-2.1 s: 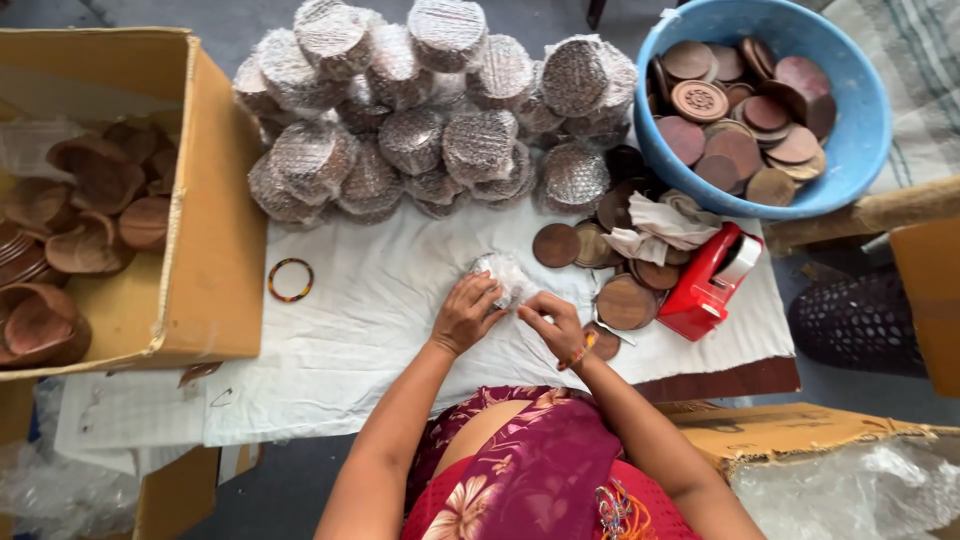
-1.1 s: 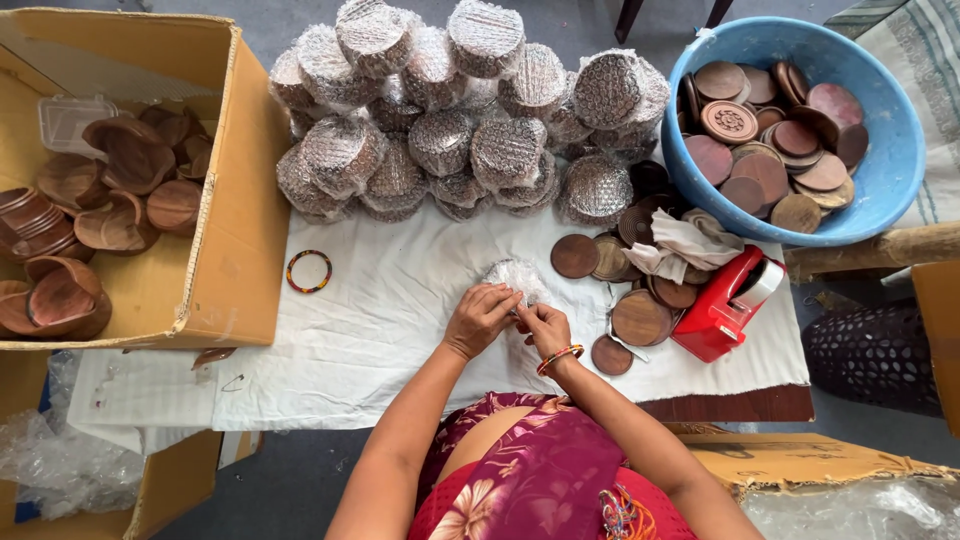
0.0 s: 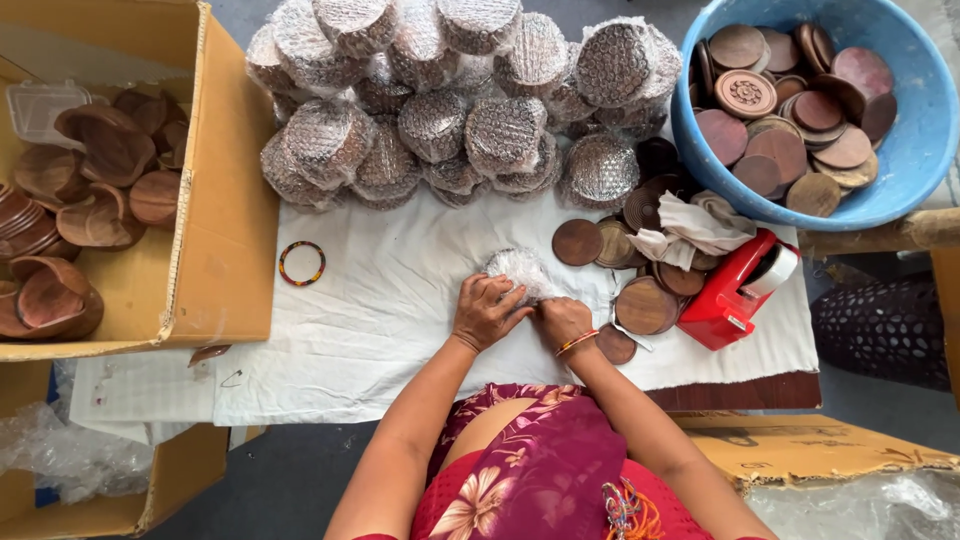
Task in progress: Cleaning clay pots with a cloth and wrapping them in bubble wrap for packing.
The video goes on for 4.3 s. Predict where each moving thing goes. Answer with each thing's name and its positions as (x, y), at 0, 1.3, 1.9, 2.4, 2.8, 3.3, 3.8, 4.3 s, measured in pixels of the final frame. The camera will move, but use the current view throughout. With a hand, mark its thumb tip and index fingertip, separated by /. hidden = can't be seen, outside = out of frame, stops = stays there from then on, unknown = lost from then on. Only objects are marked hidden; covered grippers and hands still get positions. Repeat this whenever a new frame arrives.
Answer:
left hand: (530, 312)/(524, 290) (523, 330)/(516, 292) (508, 321)/(514, 293) (527, 321)/(519, 274) (486, 265)/(487, 271) (491, 256)/(488, 253) (493, 264)/(491, 242) (518, 330)/(477, 253)
right hand: (538, 308)/(545, 312) (535, 324)/(545, 322) (517, 316)/(520, 261) (537, 287)/(539, 263) (526, 306)/(541, 256) (495, 325)/(520, 245) (499, 322)/(528, 244) (503, 320)/(526, 260)

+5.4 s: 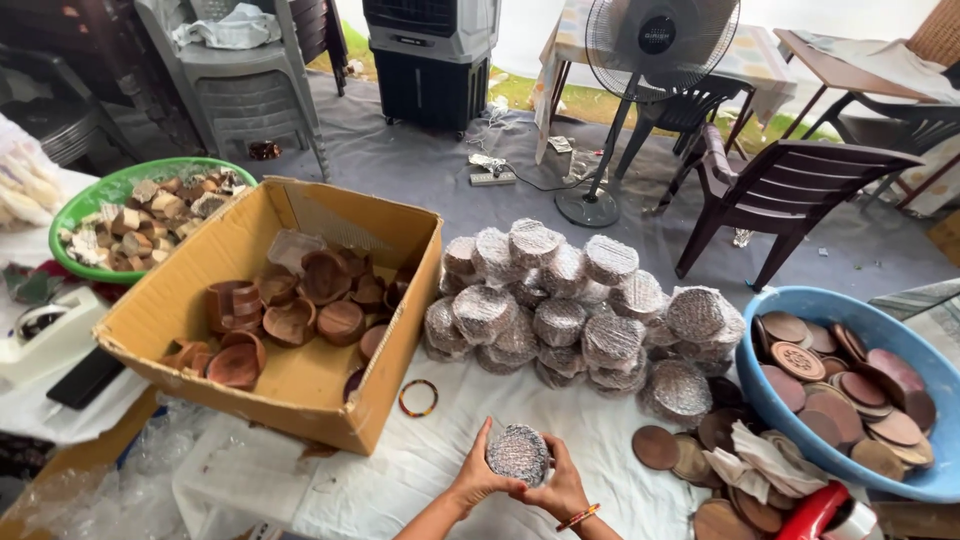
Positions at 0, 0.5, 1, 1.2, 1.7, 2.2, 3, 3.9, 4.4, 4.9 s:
bubble-wrapped pot: (518, 455) (514, 404) (540, 365) (536, 342) (529, 300) (529, 297) (522, 287) stops
small brown pot: (374, 343) (374, 343) (374, 343) (374, 343) (374, 343) (374, 343) (372, 344) (386, 254) (566, 451) (546, 467)
white cleaning cloth: (765, 467) (765, 467) (765, 467) (765, 467) (765, 467) (765, 467) (765, 467) (765, 467) (769, 439) (685, 429)
left hand: (522, 490)/(487, 417) (516, 437)/(496, 364) (505, 336)/(455, 299) (496, 338)/(456, 304) (493, 341)/(453, 307) (495, 340)/(452, 304) (377, 330)/(383, 305) (421, 296)/(410, 234) (546, 413)/(569, 431) (524, 438)/(548, 447)
right hand: (512, 490)/(539, 434) (497, 439)/(530, 391) (523, 396)/(560, 359) (520, 375)/(555, 341) (512, 321)/(551, 298) (513, 321)/(543, 295) (532, 494)/(539, 425) (552, 473)/(560, 440) (738, 466)/(774, 429) (666, 435)/(665, 430)

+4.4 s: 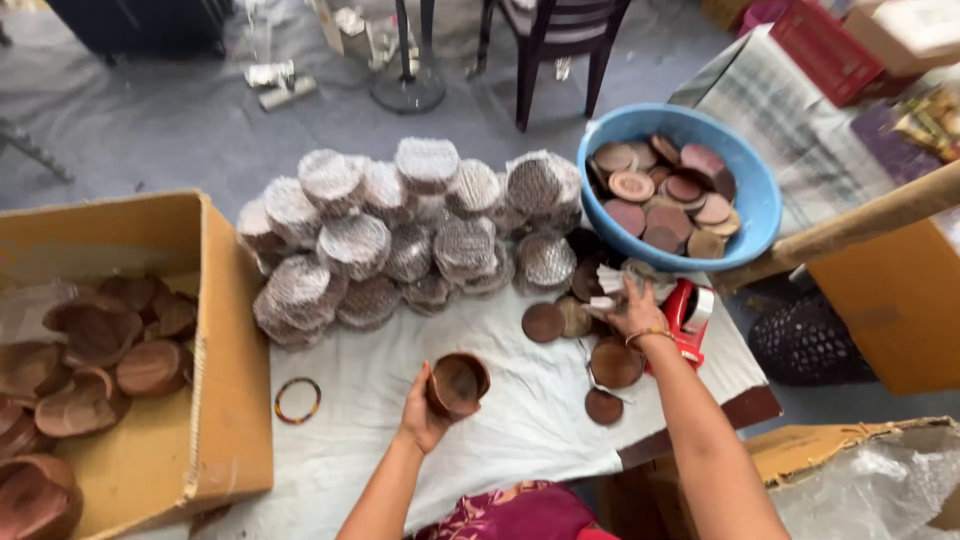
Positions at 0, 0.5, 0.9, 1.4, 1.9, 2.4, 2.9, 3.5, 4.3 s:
small brown pot: (458, 384) (446, 407) (446, 406) (480, 364) (473, 371) (472, 369) (474, 362) (484, 369) (478, 362)
white cleaning cloth: (626, 288) (556, 318) (508, 377) (477, 366) (477, 374) (462, 366) (462, 370) (490, 362) (468, 371)
left hand: (423, 363)/(455, 364) (410, 397)/(441, 386) (409, 395)/(446, 385) (456, 349)/(481, 349) (448, 355)/(475, 357) (445, 349)/(472, 353) (442, 347)/(472, 356) (442, 358)/(476, 358) (450, 363)/(473, 361)
right hand: (609, 320)/(628, 275) (540, 328)/(539, 323) (506, 430)/(489, 405) (472, 385)/(474, 372) (477, 390)/(480, 379) (462, 369)/(456, 354) (453, 391)/(461, 378) (462, 377)/(482, 365) (463, 377)/(469, 371)

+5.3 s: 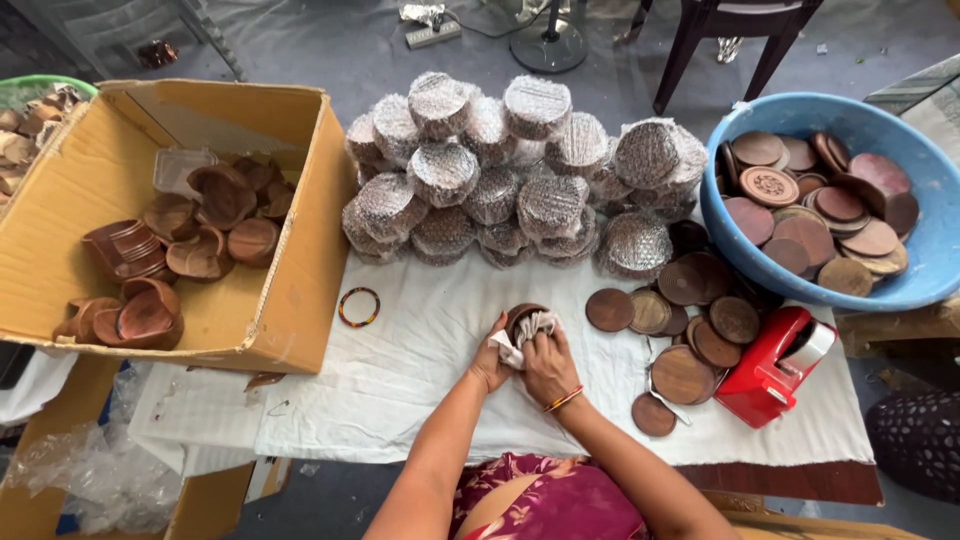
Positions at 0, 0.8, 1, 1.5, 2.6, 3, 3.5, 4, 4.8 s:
small brown pot: (528, 328) (517, 331) (520, 333) (527, 333) (553, 326) (558, 332) (554, 339) (542, 335) (543, 336)
white cleaning cloth: (525, 334) (515, 345) (516, 348) (524, 345) (564, 332) (556, 325) (560, 335) (550, 319) (557, 348)
left hand: (503, 310)/(533, 314) (496, 314)/(528, 318) (503, 312)/(535, 317) (512, 312)/(541, 319) (550, 301)/(563, 291) (535, 300)/(565, 304) (547, 312)/(561, 307) (530, 307)/(552, 315) (520, 310)/(544, 310)
right hand: (518, 357)/(527, 341) (524, 349)/(519, 328) (528, 347)/(525, 329) (534, 342)/(535, 335) (565, 337)/(562, 317) (558, 348)/(549, 342) (562, 333)/(563, 319) (553, 347)/(549, 344) (554, 348)/(556, 333)

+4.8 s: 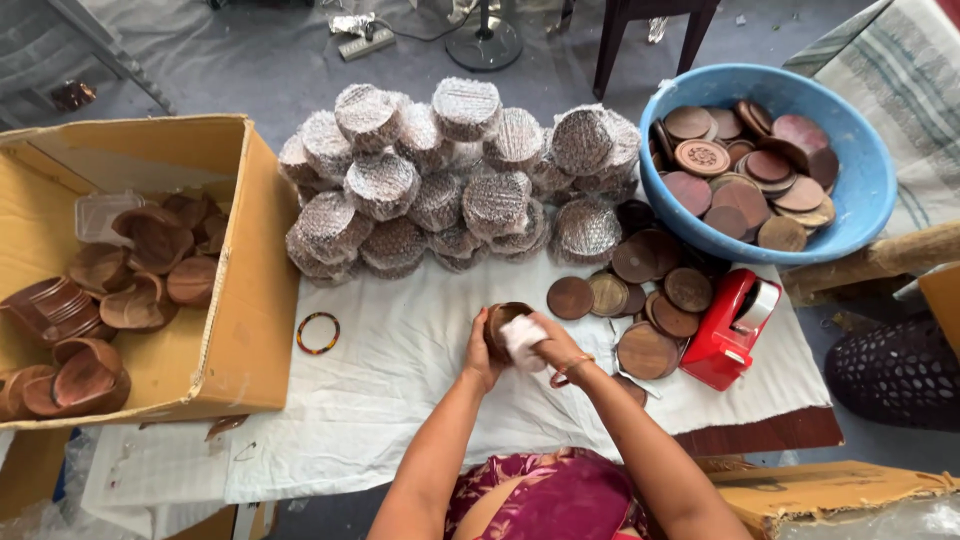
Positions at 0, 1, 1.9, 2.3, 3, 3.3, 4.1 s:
white cleaning cloth: (523, 341) (504, 333) (491, 300) (528, 286) (506, 296) (515, 308) (521, 300)
left hand: (481, 308)/(506, 305) (493, 316)/(518, 311) (452, 315)/(499, 307) (495, 316)/(499, 300) (477, 308)/(512, 304) (472, 305)/(511, 301) (504, 320)/(506, 302)
right hand: (520, 341)/(521, 325) (506, 356)/(505, 319) (483, 337)/(483, 322) (508, 303)/(520, 270) (498, 331)/(494, 302) (492, 341)/(499, 308) (513, 305)/(515, 292)

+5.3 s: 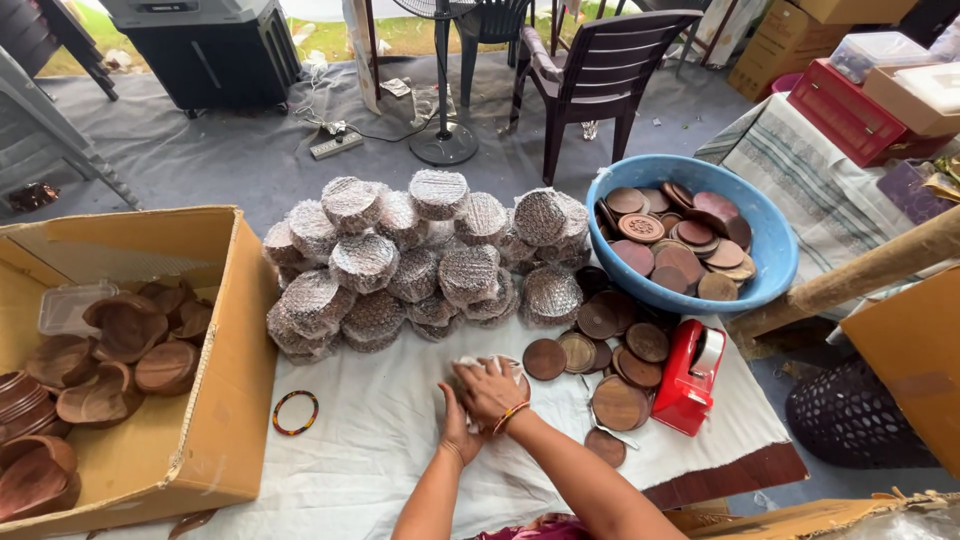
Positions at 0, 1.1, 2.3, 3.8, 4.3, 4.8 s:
small brown pot: (492, 393) (483, 395) (488, 393) (487, 380) (515, 378) (484, 408)
white cleaning cloth: (483, 372) (493, 387) (517, 399) (491, 426) (517, 405) (520, 382)
left hand: (437, 383)/(475, 381) (464, 381)/(478, 369) (475, 378)/(474, 383) (453, 371)/(489, 359) (500, 373)/(513, 380) (469, 384)/(485, 384)
right hand: (461, 390)/(454, 362) (482, 383)/(488, 358) (493, 364)/(504, 366) (468, 397)/(485, 379) (508, 362)/(516, 365) (548, 341)/(523, 355)

